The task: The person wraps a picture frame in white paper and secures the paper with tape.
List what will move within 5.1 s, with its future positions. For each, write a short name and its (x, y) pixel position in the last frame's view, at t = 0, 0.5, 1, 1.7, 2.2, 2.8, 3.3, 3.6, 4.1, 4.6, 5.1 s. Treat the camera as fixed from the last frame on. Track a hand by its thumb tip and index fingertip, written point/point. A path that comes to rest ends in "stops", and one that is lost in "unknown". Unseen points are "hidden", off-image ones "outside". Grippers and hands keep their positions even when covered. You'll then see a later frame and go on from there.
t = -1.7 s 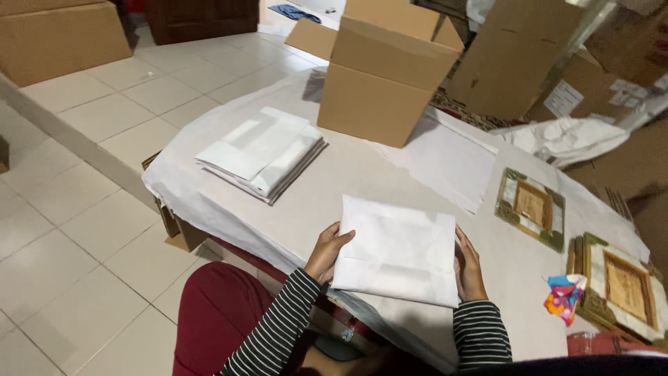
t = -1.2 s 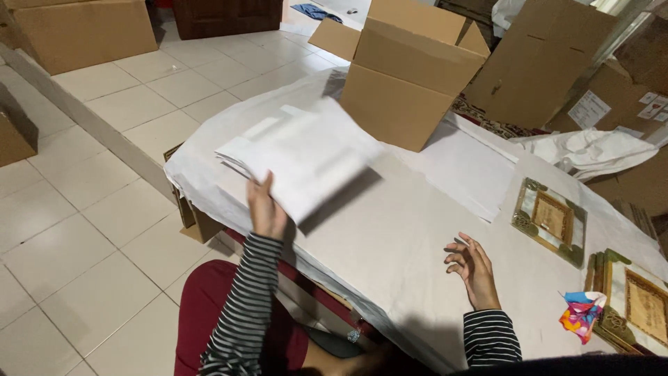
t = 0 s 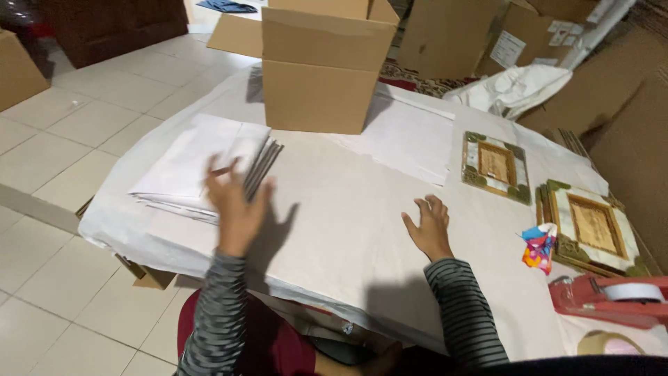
white wrapping paper sheet: (402, 138) (402, 138) (402, 138) (413, 179) (419, 229) (395, 224) (397, 221) (393, 215) stops
green and gold picture frame: (496, 167) (496, 167) (496, 167) (496, 167) (496, 167) (496, 167) (496, 167) (496, 167) (494, 158) (494, 148) (420, 188)
left hand: (272, 182)/(241, 157) (364, 171)/(353, 156) (353, 150)/(348, 130) (337, 156)/(354, 136) (350, 150)/(357, 127) (369, 200)/(365, 171) (369, 193)/(363, 163) (368, 188)/(355, 159) (364, 189)/(354, 159) (359, 179)/(340, 154) (365, 181)/(353, 159)
right hand: (402, 215)/(415, 203) (398, 186)/(416, 175) (404, 188)/(418, 183) (388, 257)/(403, 251) (320, 311)/(328, 282) (351, 280)/(376, 252) (467, 201)/(485, 187) (484, 177)/(524, 184) (488, 175)/(523, 181) (524, 162)/(530, 171) (468, 154)/(467, 160)

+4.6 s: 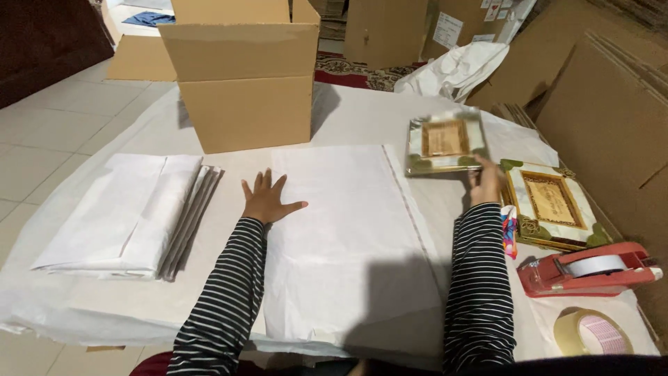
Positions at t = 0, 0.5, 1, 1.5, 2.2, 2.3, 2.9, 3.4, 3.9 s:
white wrapping paper sheet: (347, 240) (347, 240) (347, 240) (347, 240) (347, 240) (347, 240) (344, 267) stops
green and gold picture frame: (446, 142) (377, 199) (361, 225) (353, 226) (351, 220) (352, 220) (353, 219) (353, 218) (347, 213)
left hand: (308, 203)/(285, 177) (316, 203)/(301, 179) (303, 192)/(302, 180) (301, 190)/(300, 178) (310, 195)/(301, 181) (311, 196)/(301, 182) (321, 215)/(304, 192) (318, 212)/(302, 190) (288, 198)/(282, 177)
right hand: (477, 154)/(484, 162) (419, 157)/(419, 163) (394, 188)/(396, 197) (386, 194)/(402, 205) (391, 189)/(400, 202) (393, 192)/(401, 197) (413, 215)/(424, 215) (423, 242)/(422, 230) (399, 239)/(396, 223)

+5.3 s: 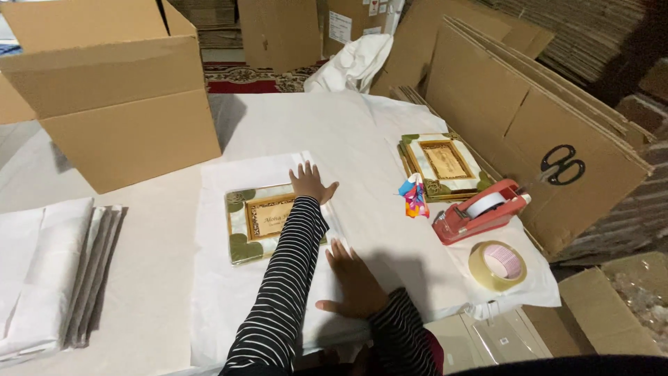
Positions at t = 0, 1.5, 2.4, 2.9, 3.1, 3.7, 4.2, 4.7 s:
left hand: (338, 183)/(314, 164) (338, 181)/(315, 165) (311, 179)/(315, 165) (180, 227)/(174, 214) (190, 235)/(187, 219) (209, 240)/(213, 223) (220, 294)/(218, 260) (203, 224)/(201, 216)
right hand: (316, 306)/(326, 251) (363, 363)/(343, 335) (317, 203)/(316, 190) stops

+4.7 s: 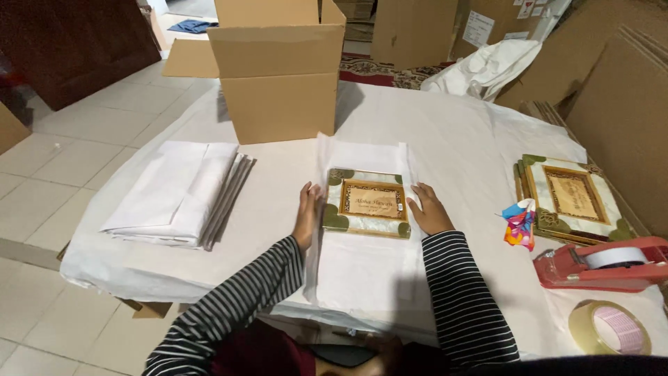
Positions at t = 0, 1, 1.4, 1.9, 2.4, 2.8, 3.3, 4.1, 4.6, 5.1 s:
white wrapping paper sheet: (361, 245) (372, 243) (373, 242) (373, 244) (373, 247) (373, 252) (372, 252) (374, 246) stops
left hand: (311, 189)/(309, 183) (367, 213)/(337, 186) (368, 207)/(344, 187) (344, 188)/(340, 170) (346, 188)/(340, 161) (345, 197)/(348, 153) (346, 197)/(343, 149) (343, 191)/(339, 174) (365, 253)/(342, 220) (367, 322)/(348, 267)

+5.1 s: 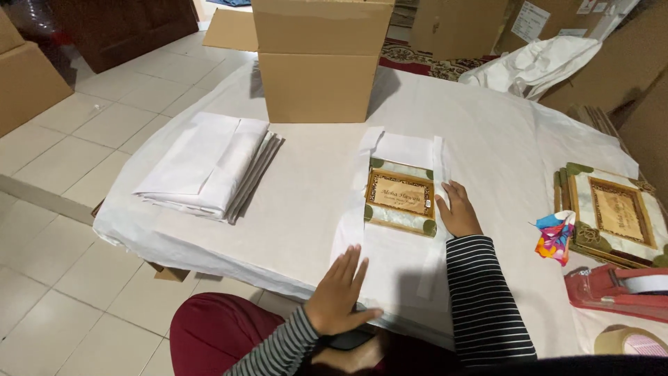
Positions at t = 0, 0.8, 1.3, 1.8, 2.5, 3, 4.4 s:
left hand: (380, 315)/(367, 257) (372, 192)/(368, 172) (366, 176)/(370, 156) (380, 159)/(370, 146) (388, 144)/(374, 133) (376, 144)/(370, 144) (341, 219)/(358, 207)
right hand: (439, 197)/(443, 184) (437, 198)/(443, 186) (437, 198)/(443, 185) (438, 198)/(444, 186) (437, 199)/(444, 186) (437, 197)/(446, 184) (444, 227)/(439, 211)

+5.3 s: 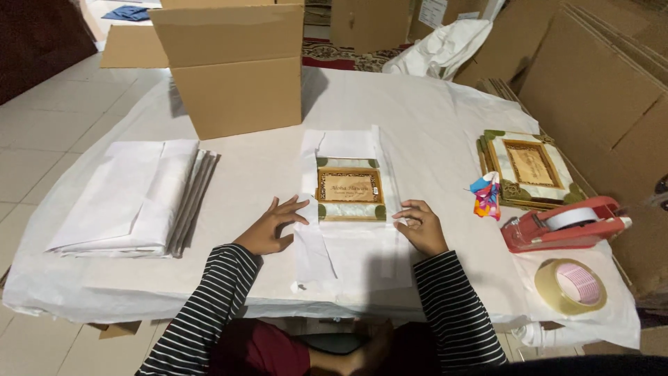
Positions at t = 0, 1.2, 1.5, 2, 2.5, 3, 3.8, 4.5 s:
white wrapping paper sheet: (350, 230) (348, 229) (350, 227) (349, 207) (348, 187) stops
left hand: (291, 238)/(307, 225) (301, 239)/(310, 226) (300, 239)/(311, 229) (309, 227)/(307, 225) (311, 188)/(310, 184) (316, 180)/(309, 182) (315, 171)/(314, 172) (315, 172)/(316, 169)
right hand: (396, 224)/(395, 214) (402, 239)/(391, 219) (399, 234)/(386, 224) (395, 219)/(394, 223) (397, 204)/(399, 194) (398, 205)/(388, 191) (388, 185)/(394, 175) (392, 181)/(397, 174)

